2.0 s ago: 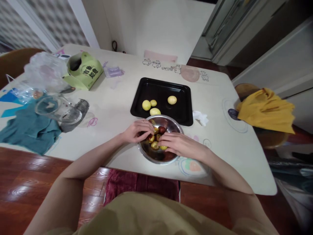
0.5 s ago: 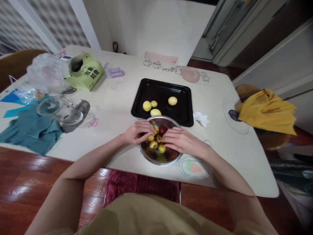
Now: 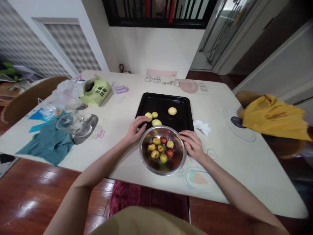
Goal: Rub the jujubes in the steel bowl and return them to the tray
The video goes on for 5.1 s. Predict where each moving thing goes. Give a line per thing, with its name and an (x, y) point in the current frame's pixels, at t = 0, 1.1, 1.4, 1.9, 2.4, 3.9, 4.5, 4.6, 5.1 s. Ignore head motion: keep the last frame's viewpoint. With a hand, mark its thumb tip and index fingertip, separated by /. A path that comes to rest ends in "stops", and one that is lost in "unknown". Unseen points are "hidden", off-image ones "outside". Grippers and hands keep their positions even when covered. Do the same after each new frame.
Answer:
small yellow fruit: (155, 115) (163, 119) (165, 144) stops
left hand: (147, 125)/(151, 121) (164, 124)/(166, 119) (165, 148)/(171, 147) (165, 151)/(169, 148) (165, 149)/(165, 147) (149, 148)/(168, 136) (157, 149)/(170, 139) (160, 149)/(172, 139) (153, 134)/(160, 135)
right hand: (184, 142)/(177, 137) (184, 142)/(175, 137) (184, 143)/(175, 137) (185, 143)/(176, 137) (184, 143)/(176, 136) (184, 143)/(176, 136) (185, 137)/(177, 133) (183, 130)/(176, 126) (170, 114)/(168, 109)

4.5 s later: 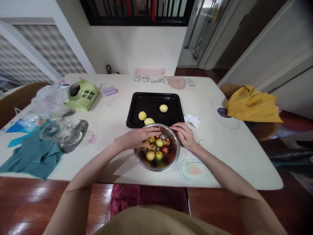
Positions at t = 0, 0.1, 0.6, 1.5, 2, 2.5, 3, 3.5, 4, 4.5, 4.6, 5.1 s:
large pale yellow fruit: (163, 108) (163, 108) (163, 109) (154, 134) (154, 139) (156, 138) stops
large round yellow fruit: (142, 116) (142, 116) (142, 116) (142, 116) (142, 116) (142, 116) (142, 116) (143, 116) (139, 116) (145, 138) (145, 140) (149, 147)
left hand: (151, 146)/(163, 135) (155, 146)/(165, 135) (147, 133)/(153, 133) (143, 132)/(150, 131) (143, 131)/(149, 131) (143, 131)/(149, 131) (140, 124)/(144, 120) (143, 121)/(145, 112) (141, 121)/(141, 113) (149, 144)/(148, 134) (149, 146)/(147, 135) (152, 158)/(150, 143)
right hand: (178, 132)/(169, 128) (175, 125)/(169, 122) (162, 112)/(159, 106) (155, 139)/(149, 133) (156, 145)/(148, 139) (156, 145)/(147, 137) (158, 136)/(151, 127) (181, 127)/(175, 125) (179, 128)/(172, 128) stops

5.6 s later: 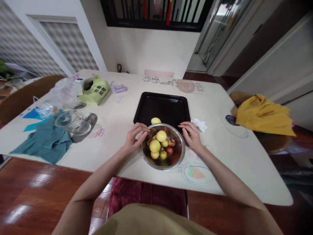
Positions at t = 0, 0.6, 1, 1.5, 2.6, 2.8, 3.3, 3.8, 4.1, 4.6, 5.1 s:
large oval yellow fruit: (156, 121) (154, 121) (155, 120) (170, 135) (166, 147) (166, 147) (166, 147) (166, 147) (166, 147) (165, 147) (163, 147)
red-brown jujube: (172, 143) (172, 143) (172, 143) (172, 143) (172, 143) (172, 143) (172, 143) (172, 143) (172, 143) (172, 142) (172, 131)
left hand: (147, 134)/(150, 133) (145, 131)/(153, 132) (146, 132)/(155, 133) (146, 132)/(155, 135) (145, 131)/(154, 135) (142, 127)/(152, 132) stops
right hand: (183, 129)/(177, 127) (156, 123)/(151, 117) (157, 125)/(152, 119) (174, 140)/(165, 134) (176, 131)/(171, 128) (178, 123)/(174, 124) (177, 125)/(173, 127) (177, 125)/(174, 128) (176, 125)/(174, 128) (186, 133)/(181, 132) (175, 148)/(177, 150)

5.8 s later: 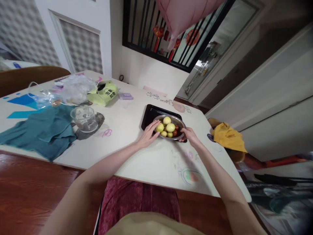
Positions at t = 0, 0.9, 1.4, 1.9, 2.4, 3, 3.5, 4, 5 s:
steel bowl: (169, 128) (169, 120) (171, 119) (176, 128) (181, 140) (168, 152) stops
large pale yellow fruit: (167, 121) (166, 122) (155, 122) (152, 118) stops
large round yellow fruit: (160, 127) (157, 119) (148, 123) stops
large oval yellow fruit: (171, 127) (159, 126) hidden hidden hidden (158, 129) stops
green jujube: (170, 134) (171, 127) (167, 128) (163, 132) stops
red jujube: (175, 133) (172, 122) (172, 126) (168, 130) (168, 130) (168, 130) (169, 131) (170, 132) (166, 145)
red-brown jujube: (177, 128) (172, 117) (170, 121) (168, 124) stops
yellow-brown jujube: (164, 133) (165, 129) hidden hidden hidden (162, 121) stops
left hand: (159, 133)/(160, 122) (160, 135)/(162, 126) (160, 136)/(163, 128) (160, 137)/(163, 128) (157, 131)/(160, 123) (158, 137)/(166, 135) (160, 135)/(166, 138) (160, 140)/(165, 144) (160, 139)/(164, 145)
right hand: (179, 131)/(179, 132) (178, 118)/(175, 117) (179, 114)/(177, 110) unknown

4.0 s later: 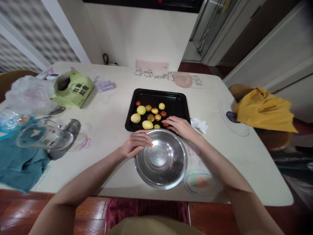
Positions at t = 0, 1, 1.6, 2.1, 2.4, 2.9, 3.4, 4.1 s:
red jujube: (165, 125) (159, 147) stops
red-brown jujube: (163, 114) (163, 114) (163, 114) (165, 117) (166, 120) (164, 129) (152, 153) (152, 151)
left hand: (144, 149)/(154, 149) (144, 147)/(153, 150) (144, 147)/(154, 150) (144, 146)/(153, 149) (144, 146)/(154, 149) (144, 146)/(153, 149) (140, 142)/(145, 150) (140, 143)/(146, 149)
right hand: (167, 127)/(161, 123) (161, 150)/(155, 150) (169, 118)/(162, 111) (167, 120)/(162, 116) (166, 123)/(163, 118) (162, 133)/(158, 126) (152, 158)/(148, 154) (158, 142)/(155, 140)

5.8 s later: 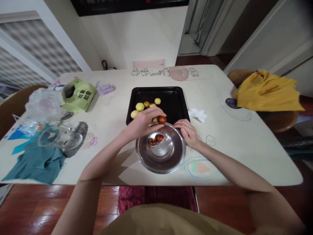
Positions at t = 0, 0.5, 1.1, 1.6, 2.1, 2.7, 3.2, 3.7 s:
dark red jujube: (161, 119) (167, 144) stops
left hand: (164, 125)/(166, 119) (167, 146)/(170, 145) (167, 132)/(171, 130) (150, 116)/(154, 111) (150, 115)/(153, 110) (150, 112)/(151, 109) (152, 116)/(154, 111) (156, 118)/(160, 112)

